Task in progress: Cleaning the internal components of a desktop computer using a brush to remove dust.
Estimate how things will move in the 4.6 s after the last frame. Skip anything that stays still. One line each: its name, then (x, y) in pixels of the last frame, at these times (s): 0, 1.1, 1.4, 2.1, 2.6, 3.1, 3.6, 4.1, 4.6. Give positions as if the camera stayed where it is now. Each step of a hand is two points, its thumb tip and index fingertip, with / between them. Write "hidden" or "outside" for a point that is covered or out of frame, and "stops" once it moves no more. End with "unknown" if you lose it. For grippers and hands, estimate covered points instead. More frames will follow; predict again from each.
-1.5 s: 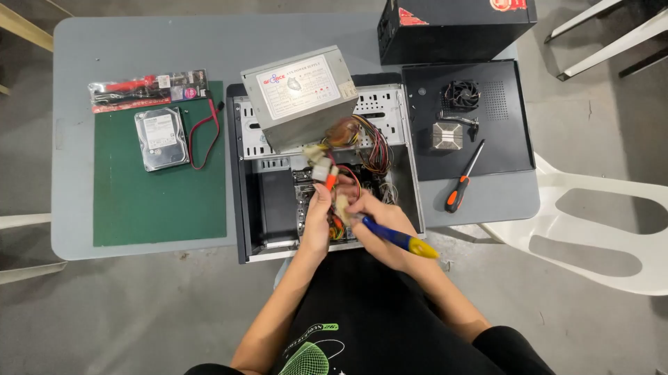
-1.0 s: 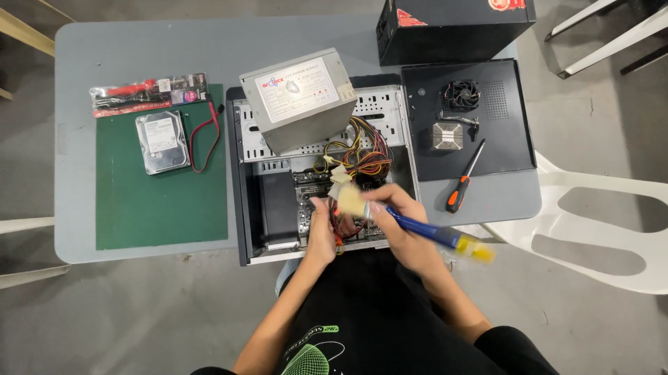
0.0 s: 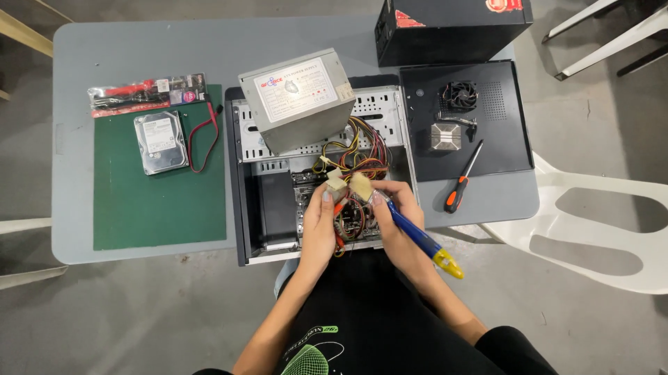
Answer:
blue and yellow paintbrush: (407, 226) (400, 230) (379, 248) (405, 226) (382, 243) (355, 264) (411, 201) (378, 213) (395, 224)
yellow, red and black cable bundle with small plugs: (342, 191) (337, 194) (339, 194) (334, 191) (326, 195) (336, 190) (327, 195) (327, 199) (330, 192)
left hand: (325, 193)/(338, 181) (318, 195)/(327, 178) (324, 192)/(334, 180) (324, 188)/(332, 175) (328, 191)/(332, 186) (333, 182)/(350, 185) (322, 184)/(346, 179) (327, 183)/(347, 184) (331, 173)/(354, 171)
right hand: (381, 197)/(374, 187) (364, 216)/(361, 211) (339, 238)/(335, 228) (361, 221)/(350, 214) (338, 233)/(365, 207) (322, 265)/(324, 234) (389, 184)/(392, 172) (355, 211)/(351, 207) (368, 222)/(361, 219)

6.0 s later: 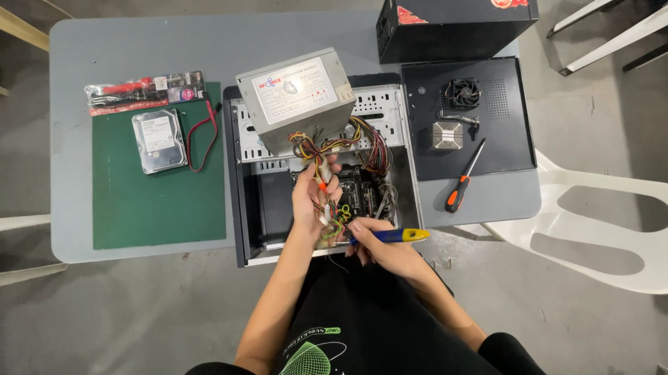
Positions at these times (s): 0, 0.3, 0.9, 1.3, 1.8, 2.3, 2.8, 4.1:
blue and yellow paintbrush: (380, 236) (390, 224) (379, 250) (396, 231) (398, 233) (399, 248) (391, 244) (396, 205)
left hand: (313, 165)/(334, 156) (320, 181)/(317, 183) (336, 202)/(336, 184) (346, 196)/(349, 182) (344, 191)/(336, 176) (334, 180)/(340, 171) (322, 177)/(326, 168) (342, 194)/(338, 180)
right hand: (352, 223)/(348, 246) (362, 213)/(355, 217) (352, 250)/(343, 227) (373, 220)/(362, 218) (373, 219)/(371, 209) (368, 227)/(365, 227) (357, 239)/(357, 234) (370, 190)/(368, 191)

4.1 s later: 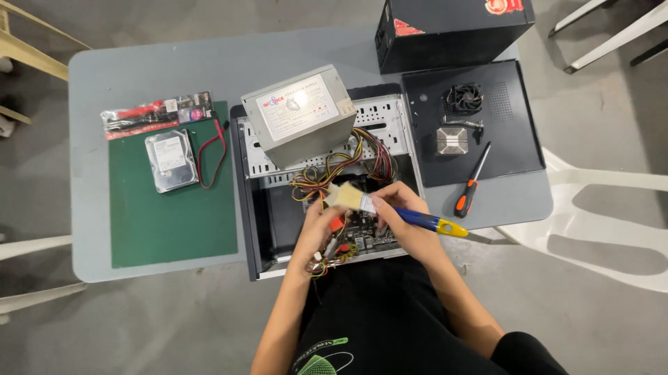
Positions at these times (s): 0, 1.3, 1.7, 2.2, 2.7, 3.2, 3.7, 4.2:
blue and yellow paintbrush: (400, 214) (400, 210) (389, 213) (391, 217) (393, 195) (380, 199) (417, 161) (395, 141)
left hand: (347, 205)/(343, 191) (349, 219)/(346, 200) (316, 196)/(346, 222) (314, 191)/(348, 219) (322, 192)/(354, 203) (320, 193)/(347, 214) (321, 190)/(346, 205) (320, 189)/(346, 207)
right hand: (373, 200)/(371, 201) (373, 200)/(370, 202) (362, 204)/(356, 199) (363, 216)/(357, 220) (376, 177)/(376, 167) (355, 192)/(350, 187) (400, 138)/(393, 133) (374, 137)/(369, 140)

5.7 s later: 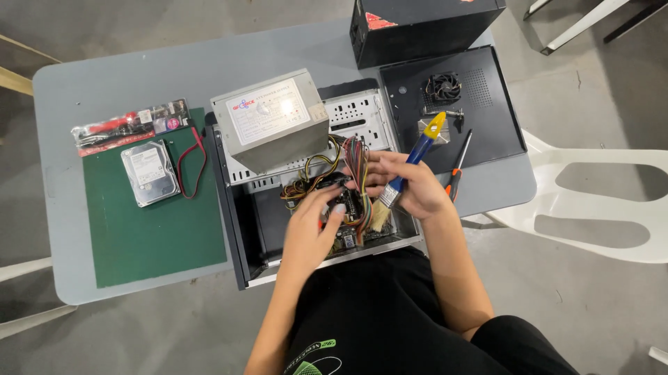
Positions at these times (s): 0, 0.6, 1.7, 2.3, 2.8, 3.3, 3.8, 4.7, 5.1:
blue and yellow paintbrush: (409, 167) (421, 202) (375, 227) (385, 229) (397, 210) (427, 212) (370, 226) (365, 227) (372, 225)
thick multicolored cable bundle with wide plug: (357, 175) (330, 182) (333, 181) (341, 183) (357, 193) (355, 194) (364, 189) stops
left hand: (341, 204)/(342, 192) (297, 185)/(313, 205) (305, 186)/(316, 200) (302, 178)/(314, 202) (316, 182)/(332, 179) (312, 181)/(320, 179) (302, 181)/(328, 189) (297, 190)/(330, 188) (314, 185)/(326, 191)
right hand: (379, 159)/(356, 156) (422, 175)/(381, 190) (347, 216)/(338, 218) (361, 207)/(350, 211) (365, 194)/(352, 192) (396, 185)/(387, 199) (344, 211)/(338, 208) (343, 205)/(339, 208) (347, 211)/(346, 223)

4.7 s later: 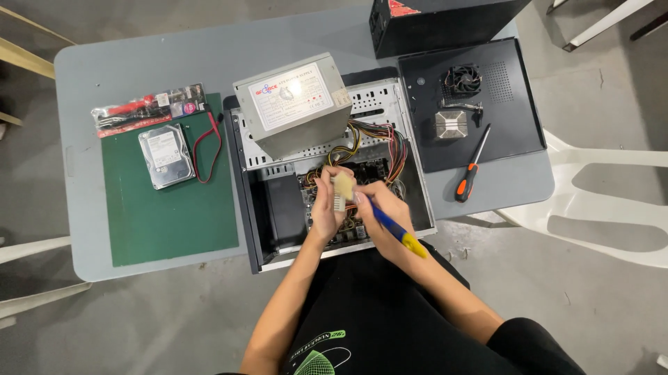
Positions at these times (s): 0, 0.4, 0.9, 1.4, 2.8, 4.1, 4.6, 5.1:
blue and yellow paintbrush: (381, 217) (388, 216) (395, 212) (415, 197) (427, 234) (421, 229) (395, 218) (428, 163)
thick multicolored cable bundle with wide plug: (384, 177) (379, 180) (372, 182) (380, 184) (380, 172) (373, 168) (370, 168) (367, 170)
left hand: (313, 177)/(346, 178) (330, 173)/(341, 181) (315, 171)/(326, 179) (362, 183)/(351, 185) (376, 212)/(363, 202) (362, 196)/(355, 198) (368, 187)/(371, 180) (362, 198)/(371, 202)
right hand: (359, 194)/(355, 197) (363, 200)/(362, 212) (377, 201)/(374, 202) (387, 188)/(382, 191) (404, 208)/(393, 218) (400, 199)/(387, 212) (367, 217)/(369, 224) (401, 139)/(394, 151)

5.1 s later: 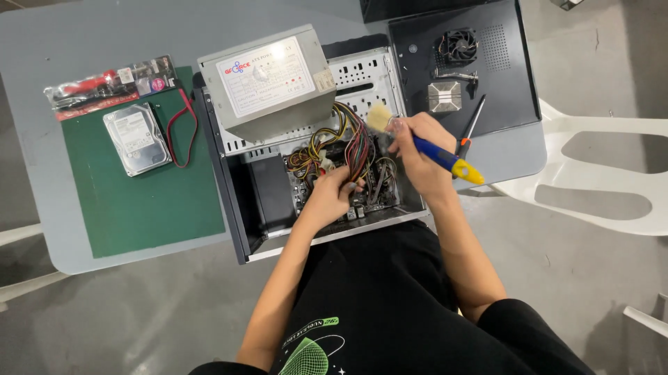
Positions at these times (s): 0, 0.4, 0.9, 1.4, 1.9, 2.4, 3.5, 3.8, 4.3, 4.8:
blue and yellow paintbrush: (426, 147) (412, 168) (401, 125) (392, 136) (410, 147) (411, 140) (410, 114) (433, 103) (376, 109) (365, 108)
thick multicolored cable bundle with wide plug: (358, 151) (345, 149) (347, 157) (354, 157) (352, 153) (348, 152) (342, 140) (341, 141) (353, 151) (353, 154)
gray metal power supply: (268, 82) (267, 85) (264, 83) (264, 83) (264, 83) (264, 83) (258, 72) (259, 72) stops
left hand: (354, 181)/(363, 185) (342, 169)/(340, 159) (334, 161)/(337, 162) (362, 182)/(343, 156) (354, 176)/(348, 182) (353, 170)/(339, 194) (345, 168)/(337, 192) (343, 173)/(334, 195) (344, 177)/(338, 172) (347, 177)/(339, 178)
right hand: (397, 121)/(389, 133) (375, 154)/(370, 176) (372, 105)/(362, 122) (362, 124)/(361, 146) (380, 121)/(370, 140) (389, 114)/(373, 133) (391, 98)/(370, 110) (427, 76)/(403, 87) (346, 103)/(352, 118) (338, 114)/(360, 129)

